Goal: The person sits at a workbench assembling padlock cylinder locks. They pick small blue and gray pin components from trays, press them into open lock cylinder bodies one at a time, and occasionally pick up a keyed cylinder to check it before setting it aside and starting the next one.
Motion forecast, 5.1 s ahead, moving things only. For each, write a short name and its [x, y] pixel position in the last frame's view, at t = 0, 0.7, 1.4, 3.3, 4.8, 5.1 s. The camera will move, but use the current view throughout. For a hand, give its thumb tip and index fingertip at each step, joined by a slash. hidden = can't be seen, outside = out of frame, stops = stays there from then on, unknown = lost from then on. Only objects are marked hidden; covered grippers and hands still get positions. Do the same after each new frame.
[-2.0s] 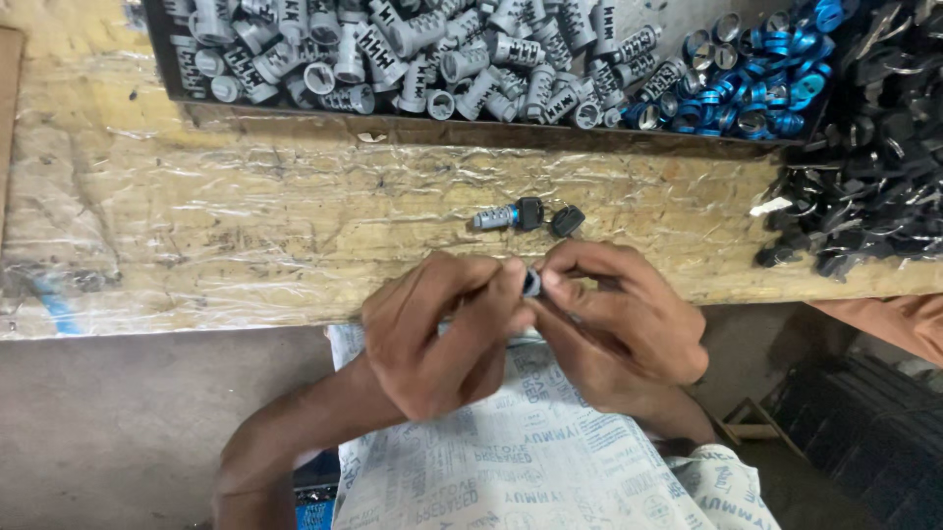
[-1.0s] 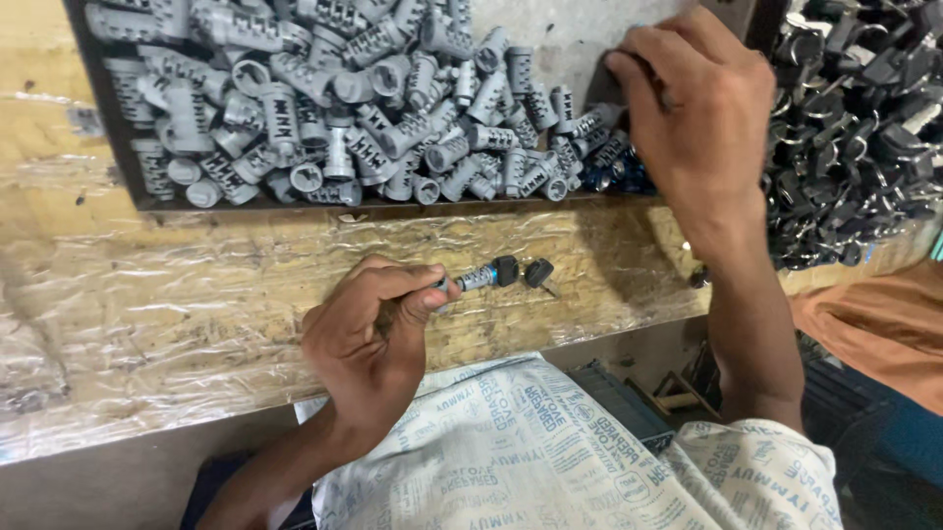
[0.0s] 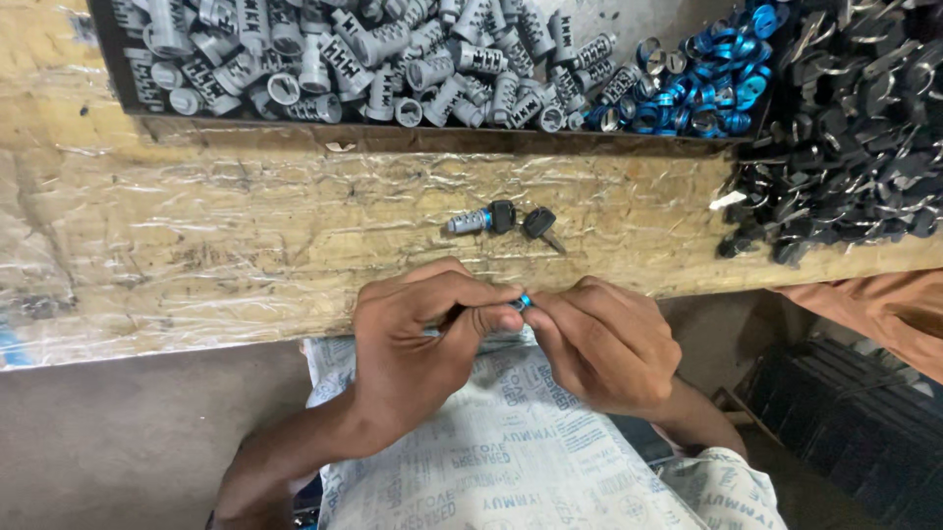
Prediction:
keyed lock cylinder with black keys on a ring: [501, 219] [501, 219] [542, 183] hidden hidden hidden
gray lock cylinder body: [517, 305] [510, 328] [438, 261] hidden hidden hidden
blue cylinder cap: [525, 300] [515, 322] [448, 259] hidden hidden hidden
left hand: [510, 307]/[508, 298] [531, 302]/[545, 287] [443, 269]/[464, 251] [484, 239]/[485, 260] [510, 258]/[515, 249] [483, 235]/[489, 234]
right hand: [529, 304]/[538, 293] [515, 335]/[530, 327] [560, 245]/[570, 224] outside unknown

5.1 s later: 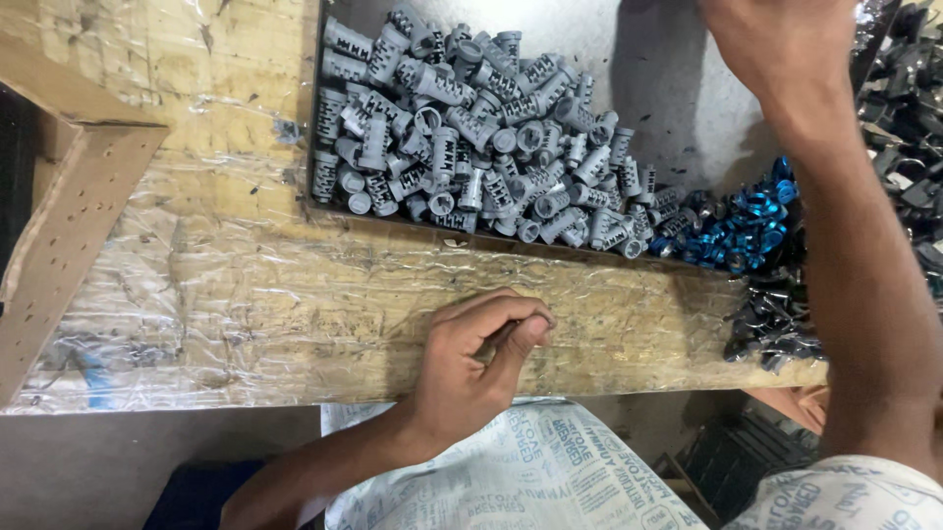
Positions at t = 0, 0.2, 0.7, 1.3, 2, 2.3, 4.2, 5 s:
tiny metal lock component: hidden hidden hidden hidden [582, 358] [595, 373] hidden [547, 364]
left hand: [544, 323]/[547, 322] [538, 318]/[541, 314] [507, 305]/[513, 306] [523, 310]/[525, 314] [568, 354]/[567, 345] [583, 377]/[580, 364] [502, 299]/[501, 306] [533, 351]/[544, 350]

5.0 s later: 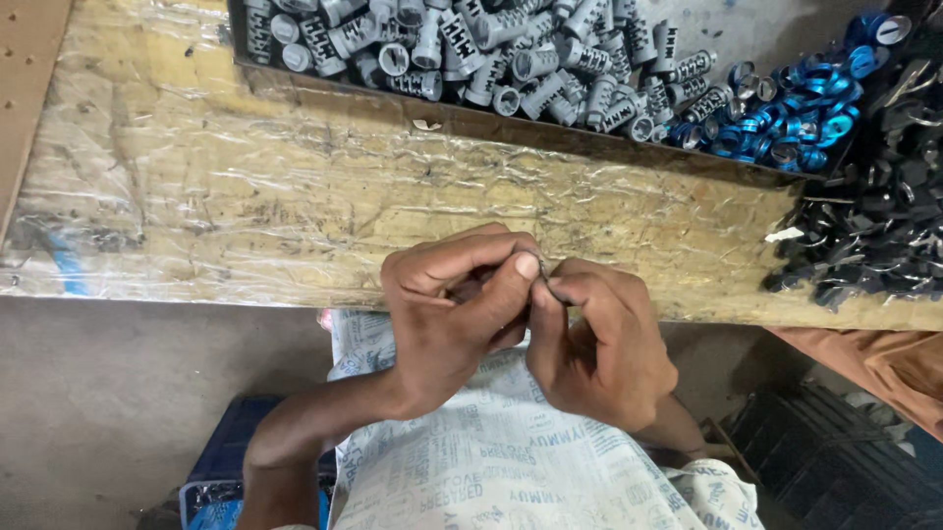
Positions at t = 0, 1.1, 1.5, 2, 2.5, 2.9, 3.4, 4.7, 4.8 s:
gray lock cylinder body: hidden hidden [607, 246] [593, 279] [581, 276] [559, 271] [548, 254] stops
left hand: [527, 259]/[541, 259] [545, 243]/[550, 245] [569, 247]/[576, 268] [572, 269]/[571, 285] [559, 272]/[549, 286] [563, 276]/[559, 255] [548, 254]/[546, 245] stops
right hand: [541, 275]/[567, 267] outside [611, 236]/[620, 198] [587, 293]/[608, 263] [567, 282]/[602, 258] [537, 302]/[575, 275] unknown

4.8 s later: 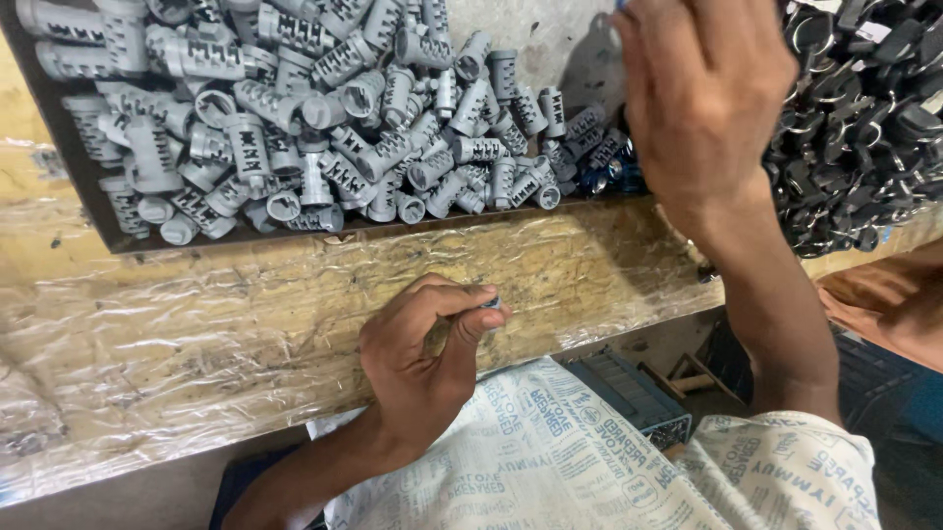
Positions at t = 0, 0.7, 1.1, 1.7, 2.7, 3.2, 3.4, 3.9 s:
gray lock cylinder body: [492, 303] [493, 314] [498, 380] [472, 319] [478, 319] [483, 315] [481, 311] [492, 314]
blue cylinder cap: [620, 4] [527, 295] [501, 376] [483, 319] [490, 317] [495, 313] [492, 309] [501, 312]
pair of black-headed keys on a ring: hidden hidden hidden hidden [559, 259] [535, 288] [543, 292] [533, 292]
left hand: [494, 304]/[487, 297] [484, 319]/[481, 307] [477, 371]/[478, 347] [484, 316]/[476, 306] [489, 318]/[491, 294] [493, 309]/[490, 287] [496, 311]/[496, 289] [493, 306]/[504, 290]
right hand: [638, 40]/[635, 16] [533, 275]/[545, 267] [487, 400]/[505, 361] [658, 287]/[724, 268] [594, 264]/[575, 253] [559, 293]/[576, 305] [563, 297]/[580, 315] [547, 308]/[563, 315]

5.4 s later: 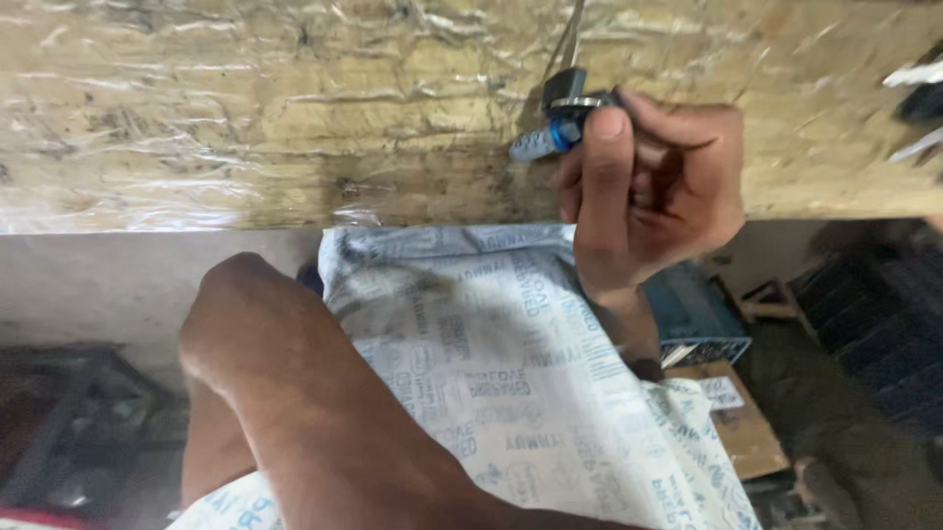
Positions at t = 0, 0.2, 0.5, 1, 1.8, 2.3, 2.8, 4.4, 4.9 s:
gray lock cylinder body: [532, 146] [530, 150] [549, 119] stops
blue cylinder cap: [560, 135] [557, 141] [572, 103] stops
pair of black-headed keys on a ring: [572, 97] [569, 107] [591, 60] stops
right hand: [622, 124]/[630, 123] [619, 133]/[635, 124] [639, 119]/[656, 91] outside outside unknown

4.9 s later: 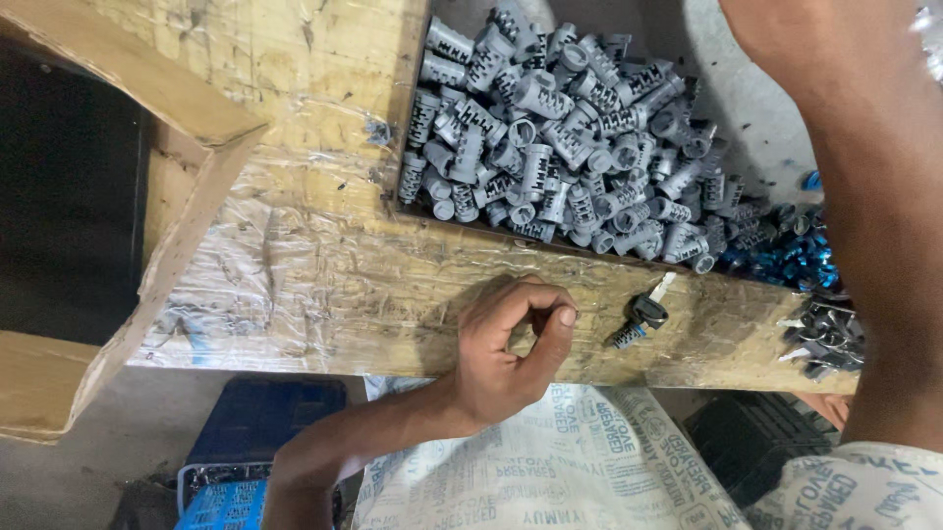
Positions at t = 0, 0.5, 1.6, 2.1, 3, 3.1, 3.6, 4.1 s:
gray lock cylinder body: hidden hidden [737, 210] [744, 188] [609, 351] [606, 347] [631, 367] [577, 333]
blue cylinder cap: [812, 181] [812, 181] [812, 181] [812, 181] [812, 181] [812, 181] [812, 181] [798, 156]
left hand: [569, 308]/[563, 312] [549, 295]/[551, 302] [609, 343]/[614, 335] [603, 340]/[600, 345] [612, 346]/[606, 351] [612, 351]/[602, 350] [649, 375]/[643, 347] [569, 322]/[582, 316]

